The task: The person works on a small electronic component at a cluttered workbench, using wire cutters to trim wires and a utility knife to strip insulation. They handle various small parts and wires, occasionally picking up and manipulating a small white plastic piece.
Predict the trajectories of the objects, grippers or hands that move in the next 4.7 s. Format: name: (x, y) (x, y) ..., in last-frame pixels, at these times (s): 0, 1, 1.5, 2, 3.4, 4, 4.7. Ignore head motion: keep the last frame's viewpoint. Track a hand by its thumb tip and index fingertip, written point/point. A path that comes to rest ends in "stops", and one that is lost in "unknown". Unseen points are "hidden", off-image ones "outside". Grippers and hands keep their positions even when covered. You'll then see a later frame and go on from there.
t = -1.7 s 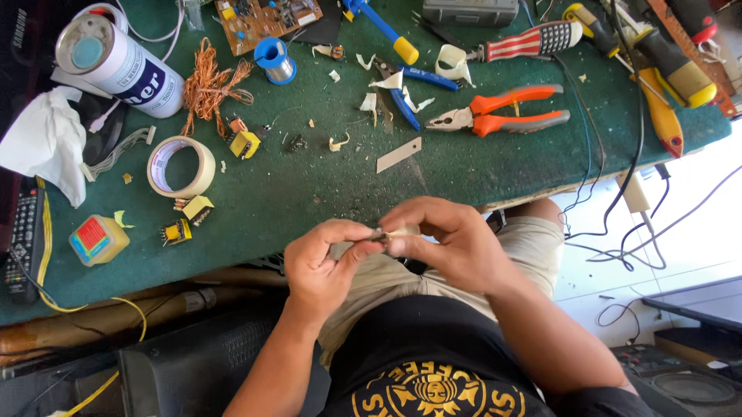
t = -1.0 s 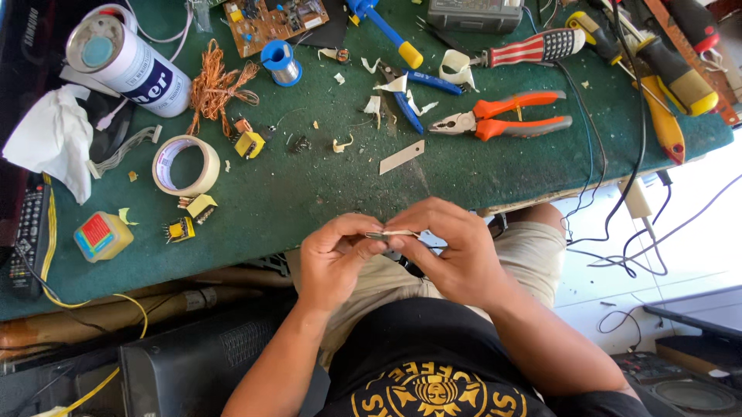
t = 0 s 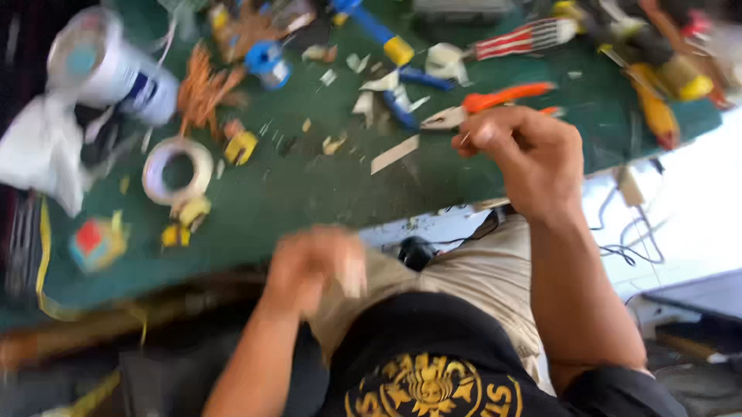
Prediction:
small taped transformer: (351, 273) (377, 233) (378, 228) (368, 226) (373, 228) (359, 205) (369, 200)
left hand: (322, 266)/(346, 271) (368, 227)/(365, 210) (387, 246)/(373, 212) (376, 250)/(356, 204) (386, 250)/(366, 212) (351, 215)/(355, 197) (368, 219)/(358, 203)
right hand: (478, 126)/(478, 143) (388, 223)/(382, 227) (385, 220)/(385, 224) (384, 231)/(380, 218) (379, 231)/(377, 228) (404, 153)/(410, 148) (410, 216)/(408, 211)

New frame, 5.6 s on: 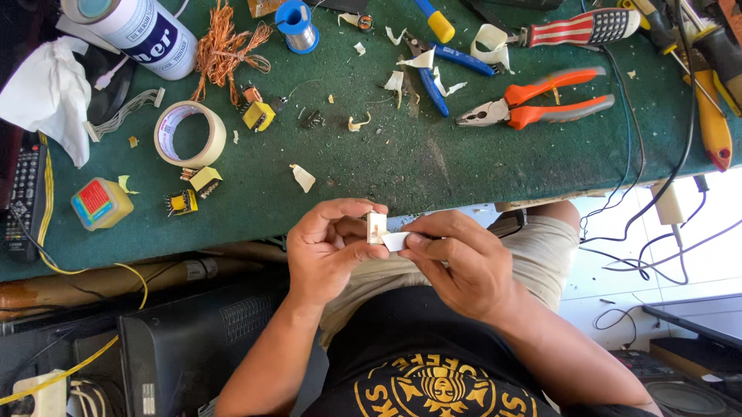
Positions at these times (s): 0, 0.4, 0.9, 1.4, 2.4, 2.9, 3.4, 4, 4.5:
small taped transformer: (376, 228) (367, 217) (351, 207) (343, 208) (388, 234) (387, 240) (389, 267) (391, 257) (391, 244)
utility knife blade: (398, 241) (398, 231) (414, 156) stops
blue-handled wire cutters: (436, 65) (436, 65) (437, 72) (481, 15) (427, 239) (423, 258) (415, 287) (432, 273) (426, 251)
left hand: (385, 252)/(367, 210) (372, 233)/(350, 198) (361, 230)/(338, 196) (348, 232)/(332, 199) (385, 252)/(378, 215) (397, 261)/(387, 222) (392, 282)/(405, 254) (379, 260)/(387, 247) (387, 251)/(390, 235)
right hand: (406, 246)/(408, 247) (404, 233)/(406, 237) (425, 110)/(440, 94) outside/(495, 27) (419, 259)/(417, 219) (415, 268)/(409, 252) (430, 275)/(415, 296) (443, 260)/(426, 267) (428, 264)/(424, 236)

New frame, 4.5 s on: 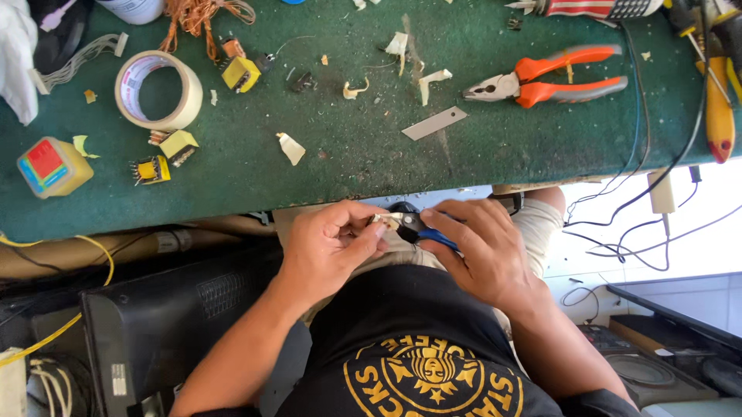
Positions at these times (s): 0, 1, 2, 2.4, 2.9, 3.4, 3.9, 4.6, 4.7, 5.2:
small taped transformer: (386, 221) (382, 206) (388, 234) (387, 222) (382, 235) (395, 234) stops
blue-handled wire cutters: (424, 231) (422, 227) (468, 119) stops
left hand: (382, 229)/(385, 211) (379, 213)/(378, 208) (390, 246)/(389, 228) (398, 238)/(389, 206) (378, 248)/(373, 217) (385, 242)/(382, 217) (395, 248)/(382, 219) (395, 249)/(386, 224) (396, 248)/(389, 217) (390, 244)/(388, 226)
right hand: (425, 244)/(422, 214) (416, 236)/(417, 205) (403, 233)/(395, 219) (401, 232)/(397, 230) (430, 225)/(427, 217) (407, 236)/(404, 233) (407, 232)/(408, 212) (410, 224)/(402, 225) (412, 223)/(405, 228) (412, 222)/(407, 223)

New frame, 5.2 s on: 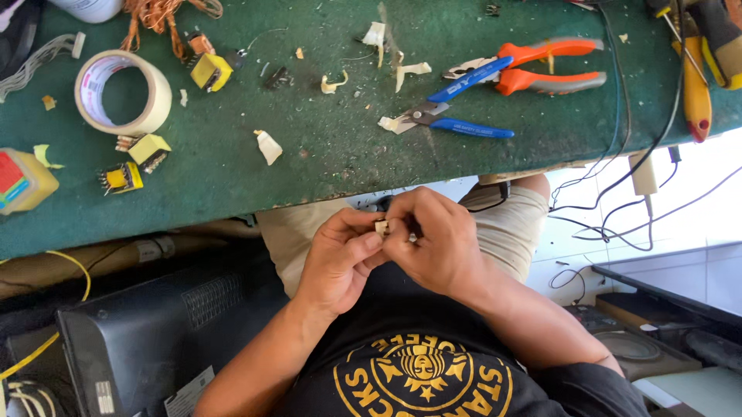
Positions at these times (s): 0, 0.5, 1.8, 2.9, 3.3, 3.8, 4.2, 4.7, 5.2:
small taped transformer: (383, 228) (380, 229) (386, 227) (384, 228) (404, 251) (382, 217) (361, 168) (366, 160) (368, 161)
utility knife blade: (405, 123) (405, 123) (405, 123) (405, 123) (405, 123) (405, 123) (405, 123) (405, 123) (404, 148)
blue-handled wire cutters: (448, 108) (448, 108) (448, 108) (448, 108) (448, 108) (448, 108) (451, 94) (475, 74) (400, 49)
orange-handled pliers: (516, 68) (516, 68) (516, 68) (516, 68) (516, 68) (516, 68) (516, 68) (516, 68) (510, 53)
left hand: (378, 239)/(374, 221) (379, 244)/(371, 221) (378, 235)/(373, 217) (375, 226)/(383, 211) (397, 258)/(404, 237) (377, 224)/(377, 214) (350, 174)/(356, 158) (361, 168)/(359, 147) (359, 173)/(360, 146)
right hand: (398, 215)/(393, 217) (383, 240)/(388, 210) (404, 214)/(399, 220) (412, 211)/(415, 217) (446, 181)/(450, 181) (466, 153)/(440, 155) (449, 115)/(449, 104) (452, 82)/(472, 68) (399, 139)/(402, 108)

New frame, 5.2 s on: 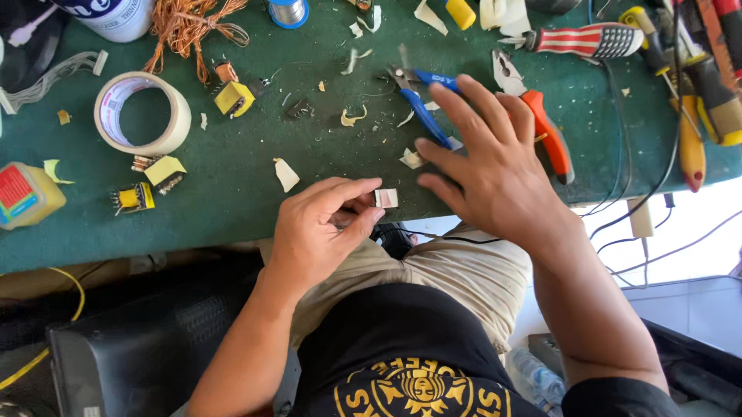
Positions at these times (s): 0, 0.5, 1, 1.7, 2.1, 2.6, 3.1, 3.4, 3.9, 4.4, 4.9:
small taped transformer: (386, 198) (395, 203) (403, 216) (398, 205) (396, 212) (398, 219) (395, 217) (398, 217) (401, 221) (395, 237) (406, 253)
utility knife blade: (427, 189) (422, 210) (418, 227) (410, 226) (406, 225) (409, 227) (405, 221) (410, 220) (428, 193) (448, 165) (448, 165)
left hand: (376, 209)/(380, 184) (388, 220)/(388, 194) (405, 223)/(401, 211) (390, 198)/(395, 188) (391, 217)/(392, 196) (393, 222)/(394, 207) (391, 222)/(393, 207) (395, 222)/(394, 206) (398, 228)/(394, 210) (392, 247)/(391, 227) (410, 265)/(408, 237)
right hand: (418, 178)/(422, 149) (463, 216)/(459, 209) (429, 240)/(428, 232) (435, 222)/(433, 211) (418, 232)/(413, 229) (416, 240)/(416, 238) (414, 233)/(412, 234) (419, 228)/(421, 233) (436, 219)/(438, 220) (413, 245)/(417, 223) (420, 241)/(419, 250)

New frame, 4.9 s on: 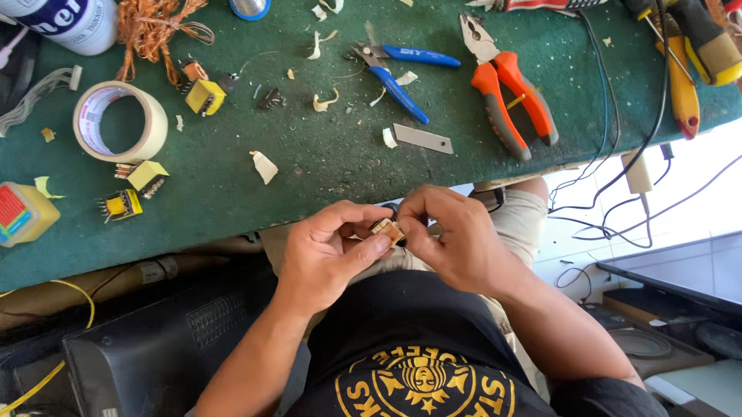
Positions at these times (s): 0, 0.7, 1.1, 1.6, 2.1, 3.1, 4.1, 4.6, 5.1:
small taped transformer: (388, 232) (401, 241) (388, 227) (399, 239) (399, 240) (399, 237) (406, 244) (412, 255) (410, 249)
left hand: (393, 244)/(390, 216) (397, 242)/(398, 228) (391, 235)/(386, 210) (403, 248)/(394, 215) (405, 249)/(397, 218) (388, 239)/(387, 224) (410, 269)/(389, 253) (414, 264)/(402, 261) (412, 254)/(407, 261)
right hand: (401, 219)/(402, 227) (412, 224)/(412, 233) (420, 219)/(414, 195) (415, 228)/(410, 234) (414, 235)/(412, 237) (420, 235)/(418, 240) (421, 235)/(423, 229) (422, 240)/(421, 238) (419, 240)/(417, 245)

